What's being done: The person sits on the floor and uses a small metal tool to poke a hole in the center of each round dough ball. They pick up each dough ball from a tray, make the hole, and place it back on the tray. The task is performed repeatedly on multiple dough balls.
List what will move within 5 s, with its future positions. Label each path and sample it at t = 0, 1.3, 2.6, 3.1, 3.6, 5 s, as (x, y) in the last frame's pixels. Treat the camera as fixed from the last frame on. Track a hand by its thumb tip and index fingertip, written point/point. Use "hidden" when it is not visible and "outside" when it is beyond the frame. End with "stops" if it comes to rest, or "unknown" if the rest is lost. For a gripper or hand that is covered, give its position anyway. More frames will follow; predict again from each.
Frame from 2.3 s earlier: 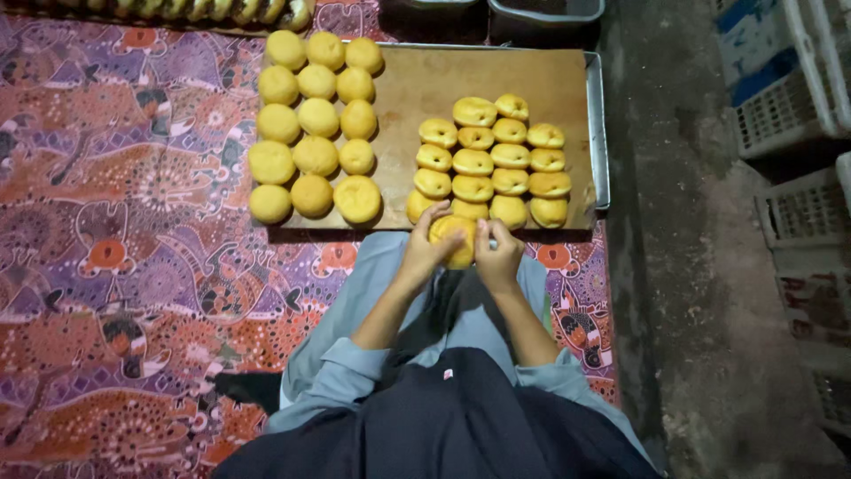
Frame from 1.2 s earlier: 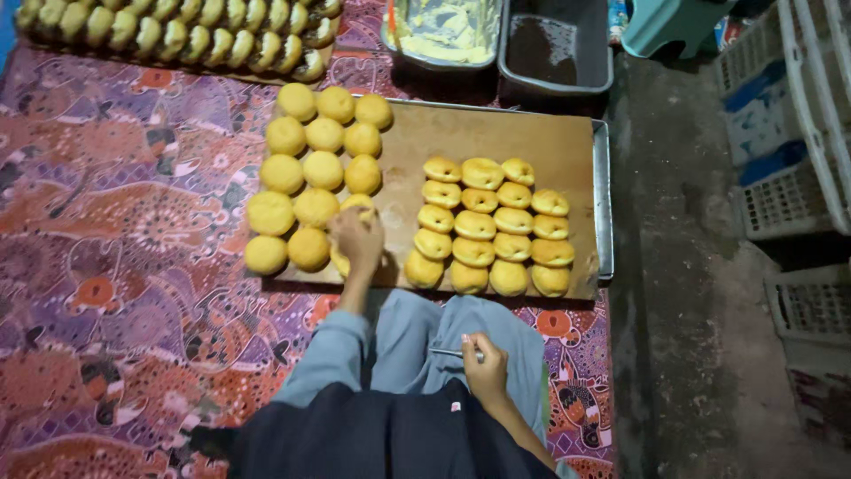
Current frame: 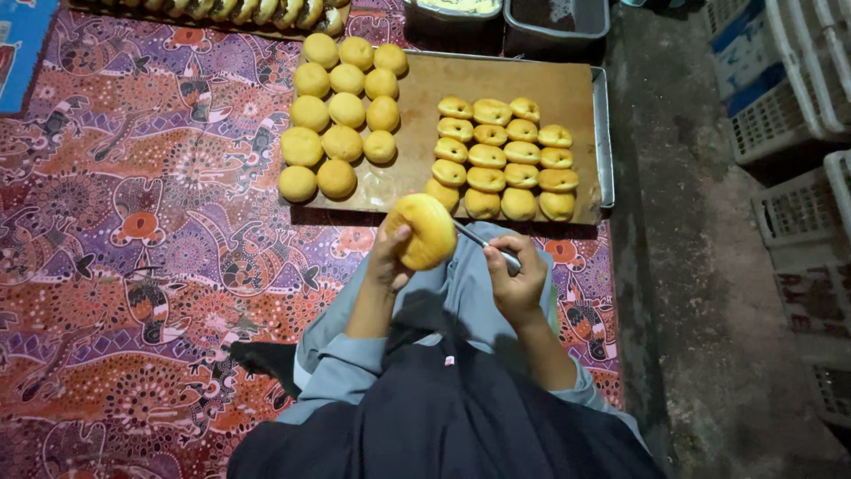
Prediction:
small metal poking tool: (487, 247) (472, 292) hidden (463, 255) (532, 249) (492, 248)
round yellow dough ball: (420, 232) (430, 276) (448, 273) (429, 250) (400, 194) (403, 186)
round yellow dough ball: (380, 146) (380, 146) (380, 146) (380, 146) (380, 146) (407, 153)
left hand: (408, 228)/(418, 197) (415, 258)/(446, 236) (448, 253)/(459, 231) (447, 278)/(425, 223) (393, 213)/(414, 178) (418, 160)/(399, 140)
right hand: (489, 248)/(496, 247) (484, 308)/(495, 296) (471, 287)/(472, 274) (453, 254)/(458, 248) (535, 250)/(538, 250) (498, 244)/(496, 248)

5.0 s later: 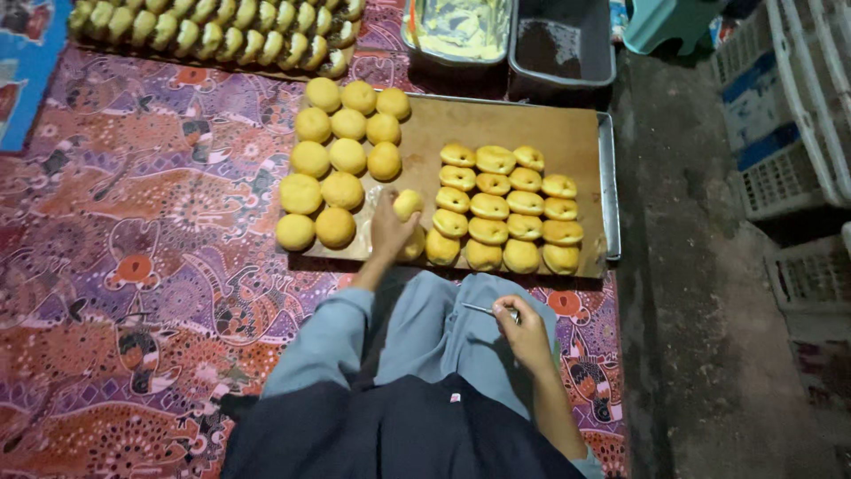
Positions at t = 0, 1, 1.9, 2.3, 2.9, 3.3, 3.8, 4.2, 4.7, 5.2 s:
small metal poking tool: (491, 311) (468, 333) (457, 298) (456, 286) (534, 291) (578, 293) (578, 298) (556, 286) (493, 252) (490, 314)
round yellow dough ball: (407, 205) (428, 327) (424, 301) (425, 287) (458, 266) (411, 210) stops
round yellow dough ball: (384, 161) (384, 161) (384, 161) (384, 161) (384, 161) (384, 161) (384, 161) (418, 158) (426, 217) (442, 292)
left hand: (417, 213)/(398, 194) (443, 306)/(441, 291) (428, 278)/(433, 272) (409, 259)/(424, 261) (469, 288)/(456, 249) (405, 221)/(421, 202) (389, 155)/(384, 148) (428, 172)/(411, 147) (394, 201)/(420, 189) (445, 273)/(451, 260)
right hand: (497, 308)/(495, 310) (450, 316)/(452, 320) (448, 283)/(449, 288) (450, 268)/(447, 276) (483, 252)/(486, 259) (595, 280)/(584, 292) (596, 285)/(584, 295) (565, 272)/(555, 281) (497, 252)/(500, 253) (495, 297)/(503, 309)

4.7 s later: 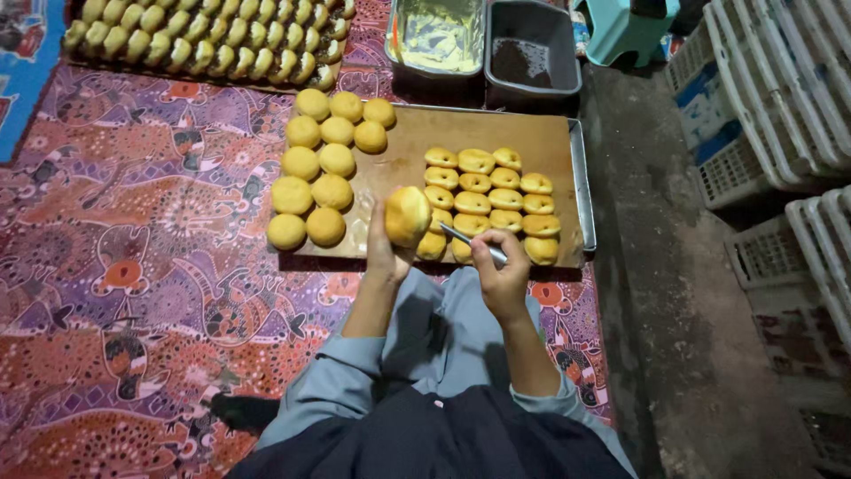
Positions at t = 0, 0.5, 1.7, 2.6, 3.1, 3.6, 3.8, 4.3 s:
small metal poking tool: (472, 243) (471, 300) (477, 310) (531, 268) (544, 290) (506, 278) (488, 256) (437, 244)
round yellow dough ball: (407, 216) (425, 283) (446, 325) (399, 199) (395, 188) stops
round yellow dough ball: (370, 137) (370, 137) (370, 137) (370, 137) (370, 137) (373, 133) (387, 159) (406, 235)
left hand: (376, 200)/(400, 189) (427, 264)/(432, 252) (447, 295)/(452, 295) (403, 210)/(397, 191) (385, 192)/(387, 171) (377, 146)/(363, 127) (388, 162)/(363, 151) (397, 218)/(400, 212)
right hand: (476, 243)/(478, 244) (475, 284)/(483, 296) (459, 301)/(461, 311) (548, 254)/(540, 265) (557, 276)/(550, 284) (521, 265)/(514, 273) (495, 247)/(490, 253) (438, 234)/(447, 243)

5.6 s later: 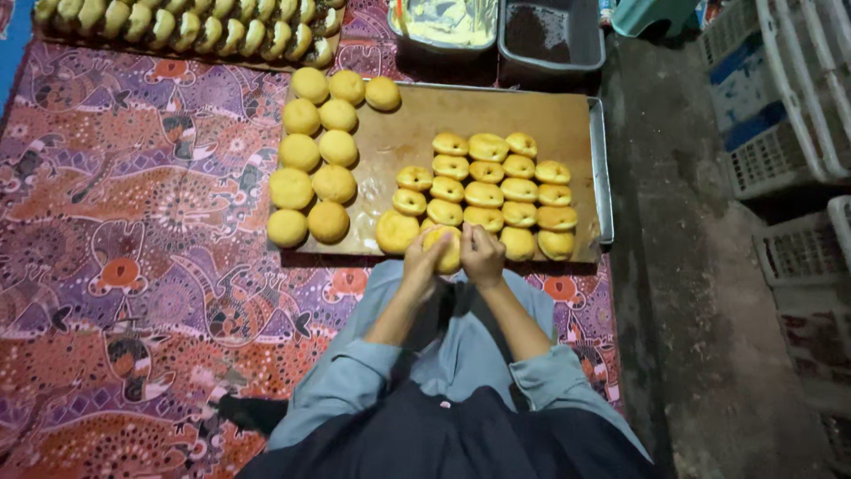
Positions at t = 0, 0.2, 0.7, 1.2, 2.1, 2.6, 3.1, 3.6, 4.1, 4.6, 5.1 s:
small metal poking tool: (464, 220) (465, 217) (521, 212) (524, 240) (517, 235) (474, 234) (499, 301) (503, 299) (501, 280) (487, 239) (510, 177)
round yellow dough ball: (443, 249) (445, 216) (418, 148) stops
round yellow dough ball: (382, 93) (382, 93) (382, 93) (382, 93) (450, 84) (418, 219) (456, 285) (461, 291) (462, 280) (458, 247) (427, 130)
left hand: (448, 234)/(447, 225) (451, 242)/(442, 197) (408, 160)/(428, 143) (378, 84)/(356, 65) (459, 84)/(431, 69) (398, 197)/(405, 188) (469, 269)/(469, 252) (466, 270)/(464, 255) (468, 260)/(467, 250) (442, 224)/(452, 220) (429, 148)/(428, 120)
right hand: (465, 225)/(466, 230) (466, 201)/(468, 205) (537, 198)/(534, 209) (542, 229)/(535, 235) (534, 229)/(528, 238) (484, 231)/(485, 233) (493, 279)/(491, 283) (515, 280)/(511, 288) (493, 258)/(493, 265) (478, 222)/(478, 230) (525, 164)/(520, 169)

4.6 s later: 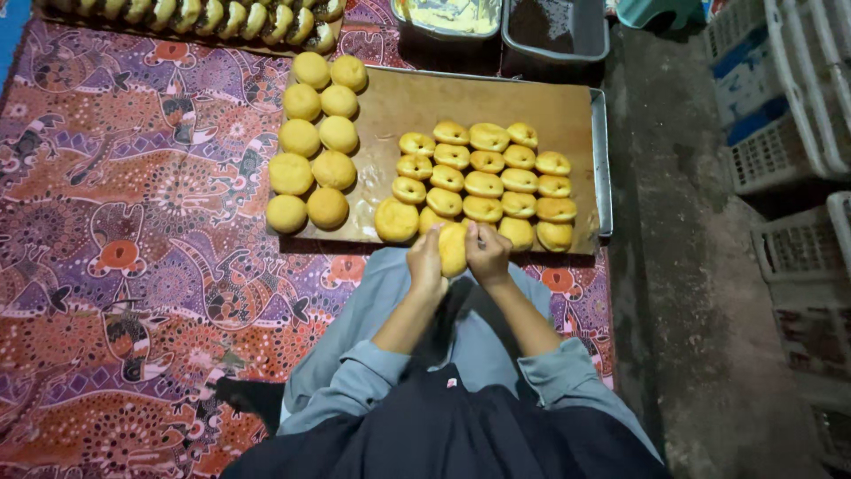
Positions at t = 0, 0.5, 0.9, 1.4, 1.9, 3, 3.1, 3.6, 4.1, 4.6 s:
small metal poking tool: (480, 242) (504, 181) (556, 225) (528, 273) (467, 285) (542, 292) (520, 280) (486, 268) (490, 286) (492, 299)
round yellow dough ball: (451, 249) (423, 133) (415, 120) stops
round yellow dough ball: (327, 208) (327, 208) (327, 208) (327, 208) (387, 222) (442, 240) (443, 241) (431, 237) (441, 263) (451, 287)
left hand: (436, 226)/(446, 222) (424, 150)/(425, 122) (406, 124)/(421, 109) (324, 216)/(297, 203) (377, 230)/(360, 216) (452, 240)/(428, 225) (434, 244)/(426, 224) (406, 221)/(417, 206) (443, 253)/(443, 227) (460, 263)/(463, 250)
right hand: (472, 224)/(471, 232) (519, 168)/(514, 173) (576, 213)/(567, 223) (546, 258)/(540, 274) (475, 276)/(473, 284) (550, 293)/(544, 293) (531, 284)/(526, 283) (488, 271)/(492, 268) (501, 279)/(503, 287) (483, 273)/(483, 283)

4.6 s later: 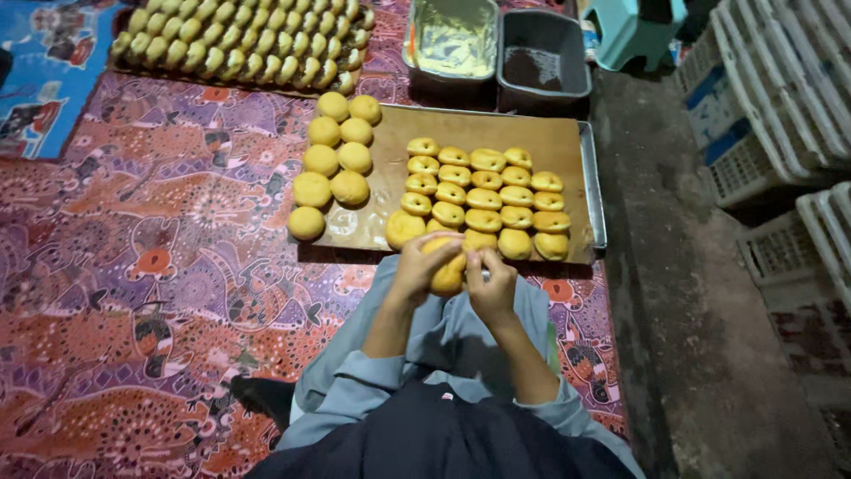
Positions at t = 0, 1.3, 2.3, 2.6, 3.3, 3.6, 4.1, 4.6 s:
small metal poking tool: (483, 273) (483, 261) (452, 234) (473, 251) (476, 267) (483, 273) (447, 233) (457, 265)
round yellow dough ball: (445, 265) (451, 262) (383, 240) (368, 220) stops
round yellow dough ball: (348, 188) (348, 188) (348, 188) (348, 188) (348, 188) (349, 182) (398, 220) (413, 252)
left hand: (453, 242)/(456, 233) (443, 236)/(454, 237) (390, 262)/(395, 222) (376, 240)/(375, 209) (374, 213)/(362, 186) (356, 180)/(330, 160) (385, 213)/(384, 202) (401, 234)/(408, 221)
right hand: (473, 249)/(474, 260) (476, 240)/(475, 248) (463, 215)/(464, 225) (464, 235)/(465, 240) (490, 250)/(489, 265) (497, 257)/(493, 268) (453, 229)/(452, 235) (468, 258)/(474, 266)

